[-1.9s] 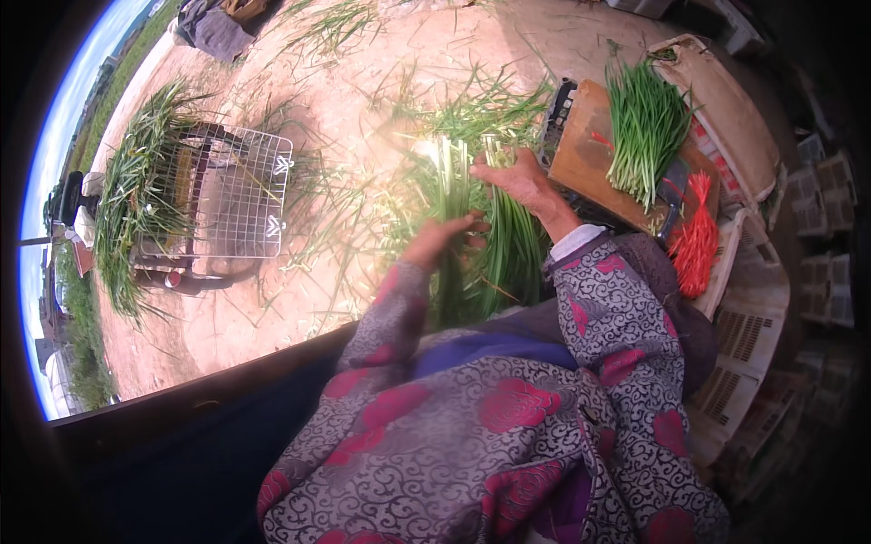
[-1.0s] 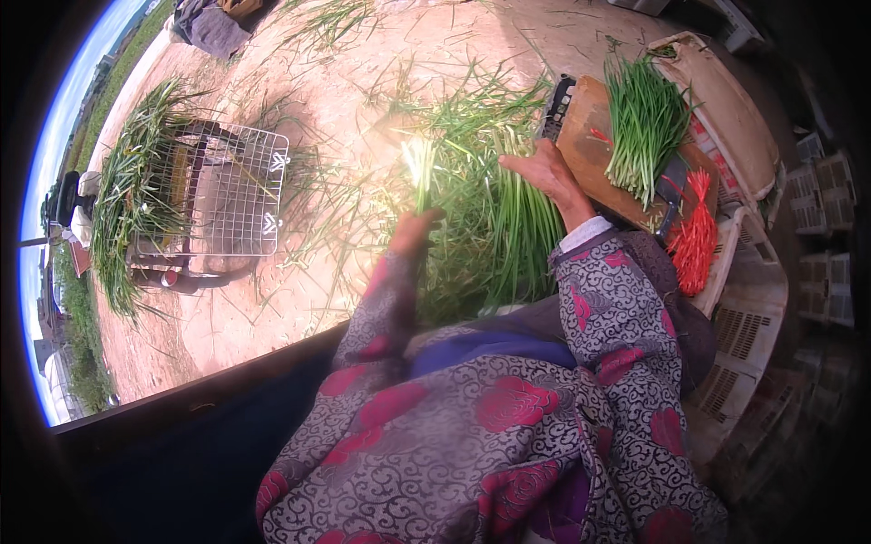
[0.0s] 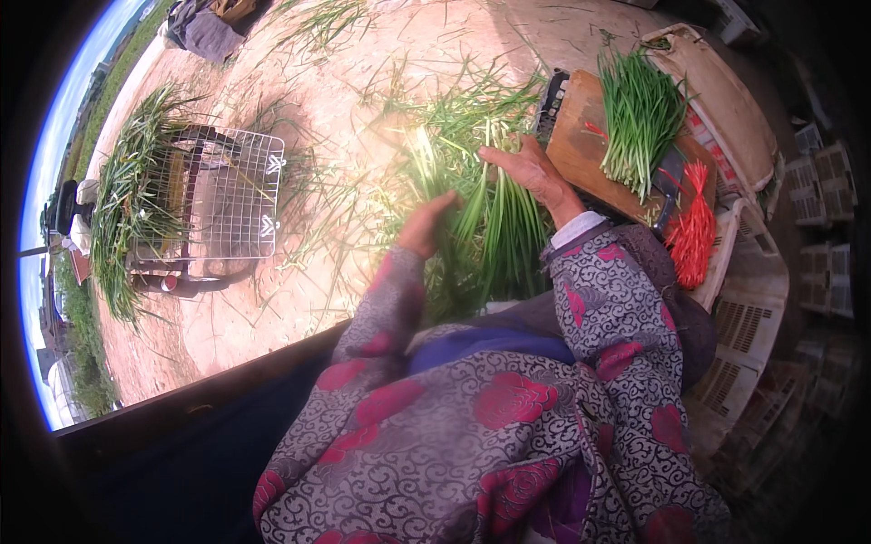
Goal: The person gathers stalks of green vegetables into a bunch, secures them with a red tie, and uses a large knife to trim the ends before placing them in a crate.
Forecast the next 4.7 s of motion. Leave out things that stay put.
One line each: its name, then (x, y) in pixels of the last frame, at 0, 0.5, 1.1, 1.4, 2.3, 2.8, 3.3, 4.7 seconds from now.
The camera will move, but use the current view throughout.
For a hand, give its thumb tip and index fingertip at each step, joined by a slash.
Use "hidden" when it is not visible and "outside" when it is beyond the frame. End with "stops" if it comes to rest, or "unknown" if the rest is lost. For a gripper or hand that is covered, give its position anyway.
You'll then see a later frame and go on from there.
bunch of green chives: (509, 211) (509, 215) (518, 215) (493, 223) (504, 216) (498, 214) (509, 215) (509, 229)
small handful of chive stalks: (430, 184) (445, 192) (417, 180) (433, 178) (444, 188) (444, 191) (455, 184) hidden
left hand: (451, 189)/(462, 199) (455, 200)/(479, 207) (440, 191)/(436, 197) (456, 188)/(458, 191) (457, 191)/(471, 193) (460, 197)/(469, 205) (475, 190)/(478, 195) (421, 185)/(415, 194)
right hand: (484, 152)/(492, 149) (473, 167)/(480, 158) (504, 152)/(513, 153) (462, 178)/(475, 150) (470, 163)/(484, 163) (471, 165)/(485, 144) (487, 163)/(488, 151) (477, 191)/(478, 176)

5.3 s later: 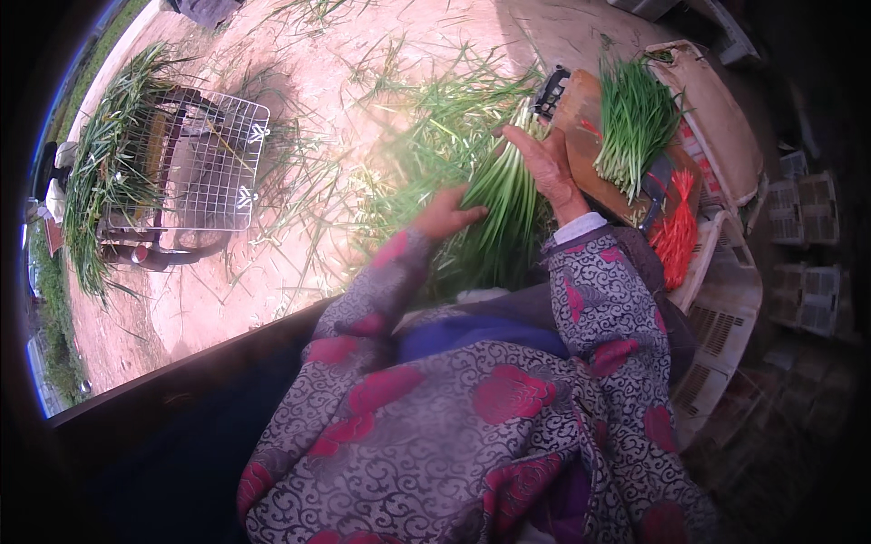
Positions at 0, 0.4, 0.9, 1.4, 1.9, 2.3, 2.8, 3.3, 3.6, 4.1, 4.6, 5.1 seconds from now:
bunch of green chives: (504, 194) (492, 123) (511, 163) (526, 167) (529, 175) (504, 109) (494, 119) (480, 142) (485, 138) (436, 153) (393, 147) (385, 128)
left hand: (486, 207)/(488, 196) (435, 266)/(429, 260) (494, 282)/(490, 279) (484, 261)/(484, 260) (504, 195)/(505, 157) (421, 244)/(414, 247) (429, 283)/(425, 276) (450, 288)/(525, 267) (396, 186)/(499, 205) (452, 176)/(475, 172) (410, 147)/(419, 138) (410, 133)/(416, 105)
right hand: (507, 131)/(507, 124) (561, 58)/(563, 57) (585, 97)/(589, 91) (601, 108)/(598, 99) (594, 109)/(591, 100) (638, 60)/(622, 52) (581, 56)/(578, 56) (504, 89)/(511, 84) (508, 100)/(515, 91) (425, 256)/(409, 245) (471, 260)/(462, 275) (530, 167)/(502, 166)

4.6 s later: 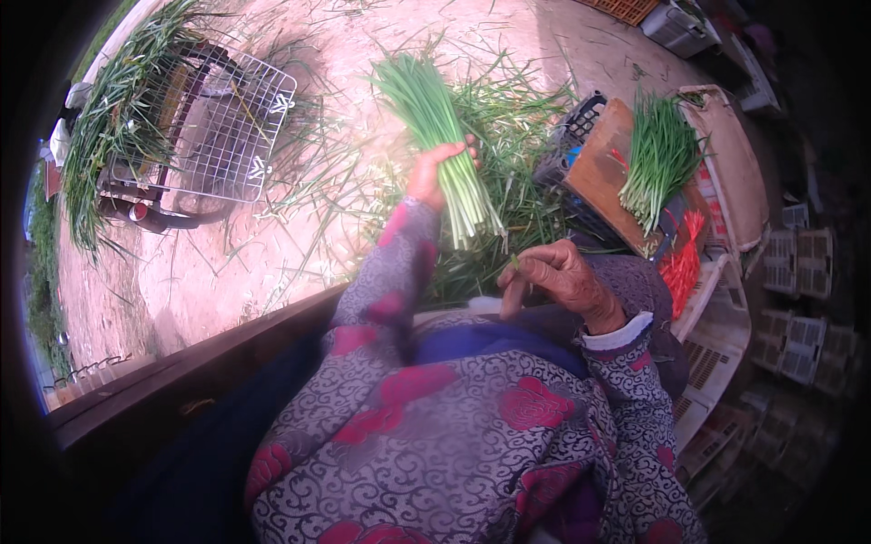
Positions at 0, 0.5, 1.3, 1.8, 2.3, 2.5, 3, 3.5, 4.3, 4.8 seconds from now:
bunch of green chives: (440, 143) (443, 122) (437, 134) (450, 111) (512, 121) (562, 115) (648, 134) (658, 154) (657, 166) (658, 167)
left hand: (458, 147)/(466, 139) (470, 134)/(475, 106) (463, 150)/(459, 118) (498, 146)/(503, 132) (534, 173)/(535, 168) (569, 172)/(569, 167) (643, 164)/(640, 157) (650, 185)/(636, 158) (650, 192)/(635, 155) (651, 201)/(636, 156)
right hand: (519, 273)/(505, 286) (574, 190)/(545, 183) (528, 301)/(527, 319) (583, 225)/(561, 224) (575, 237)/(559, 232) (583, 291)/(571, 300) (690, 262)/(683, 258) (637, 226)/(636, 230) (600, 267)/(599, 269) (644, 224)/(642, 219)

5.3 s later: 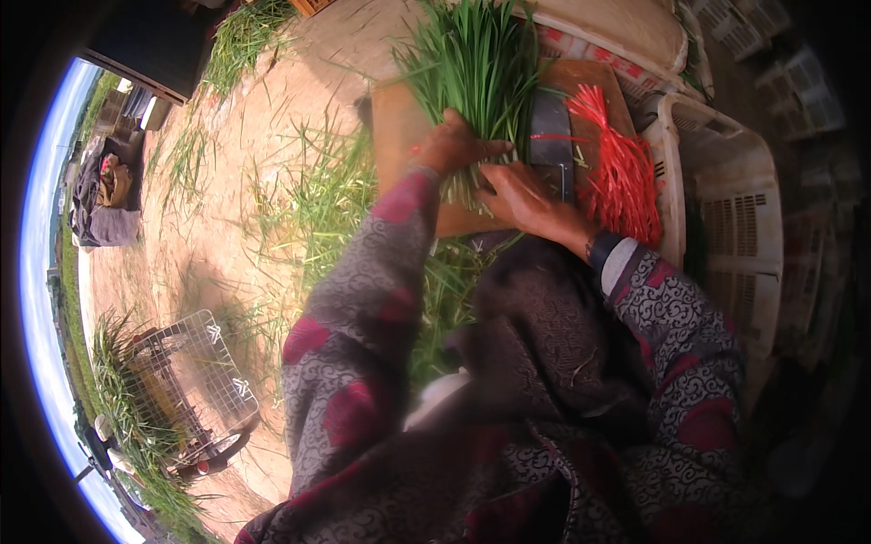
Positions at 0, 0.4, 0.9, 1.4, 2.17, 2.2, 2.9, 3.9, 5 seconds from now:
left hand: (503, 151)/(449, 123) (503, 149)/(452, 124) (505, 148)/(452, 124) (491, 122)/(472, 123) (468, 123)/(470, 117) (467, 128)/(470, 120) (465, 151)/(464, 128) (455, 159)/(460, 139) (476, 138)/(458, 131)
right hand: (480, 192)/(488, 184) (479, 198)/(479, 194) (473, 218)/(484, 205) (474, 183)/(486, 188) (478, 168)/(477, 160) (480, 166)/(478, 157) (479, 155)/(488, 154) (456, 203)/(461, 203) (485, 125)/(490, 129)

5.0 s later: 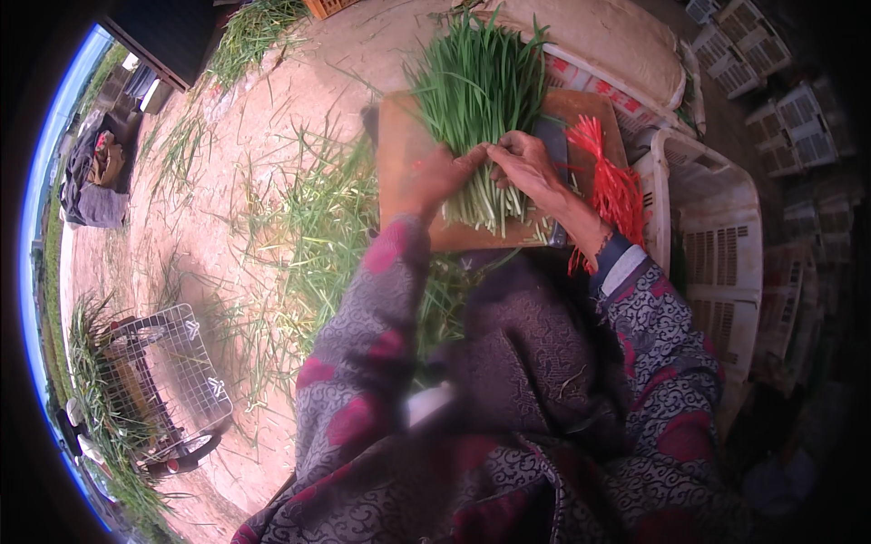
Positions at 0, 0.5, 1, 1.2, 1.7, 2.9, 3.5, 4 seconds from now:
right hand: (489, 147)/(492, 152) (507, 153)/(512, 158) (480, 177)/(479, 174) (478, 198)/(489, 182) (487, 189)/(494, 177) (461, 189)/(483, 184) (479, 188)/(495, 192) (468, 169)/(481, 163)

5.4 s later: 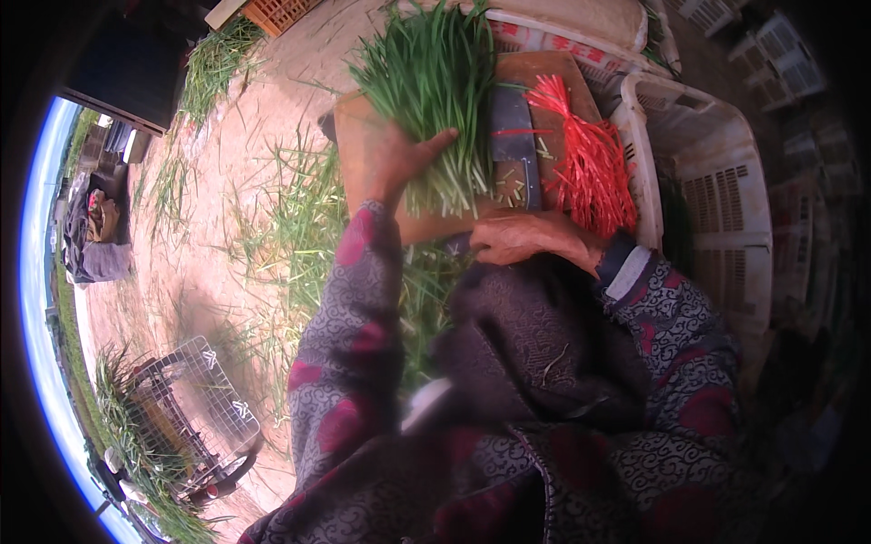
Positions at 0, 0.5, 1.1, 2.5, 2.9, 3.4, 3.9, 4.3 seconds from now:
bunch of green chives: (433, 109) (439, 99) (445, 92) (467, 100) (473, 100) (467, 82) (486, 107) (491, 98)
single red tie: (510, 133) (510, 133) (510, 133) (471, 175) (454, 176) (441, 180) (441, 180) (388, 137)
large steel cleaver: (510, 131) (516, 125) (537, 121) (534, 133) (534, 133) (534, 133) hidden hidden
left hand: (450, 132)/(419, 103) (458, 140)/(406, 115) (472, 155)/(400, 112) (442, 176)/(425, 112) (443, 166)/(414, 118) (439, 176)/(426, 135) (454, 177)/(425, 141) (456, 183)/(427, 142)
right hand: (482, 254)/(486, 247) (514, 176)/(528, 170) (553, 160)/(554, 143) (479, 177)/(476, 162) (471, 182)/(459, 171) (388, 131)/(403, 127) (420, 121)/(434, 116) (386, 139)/(397, 126)

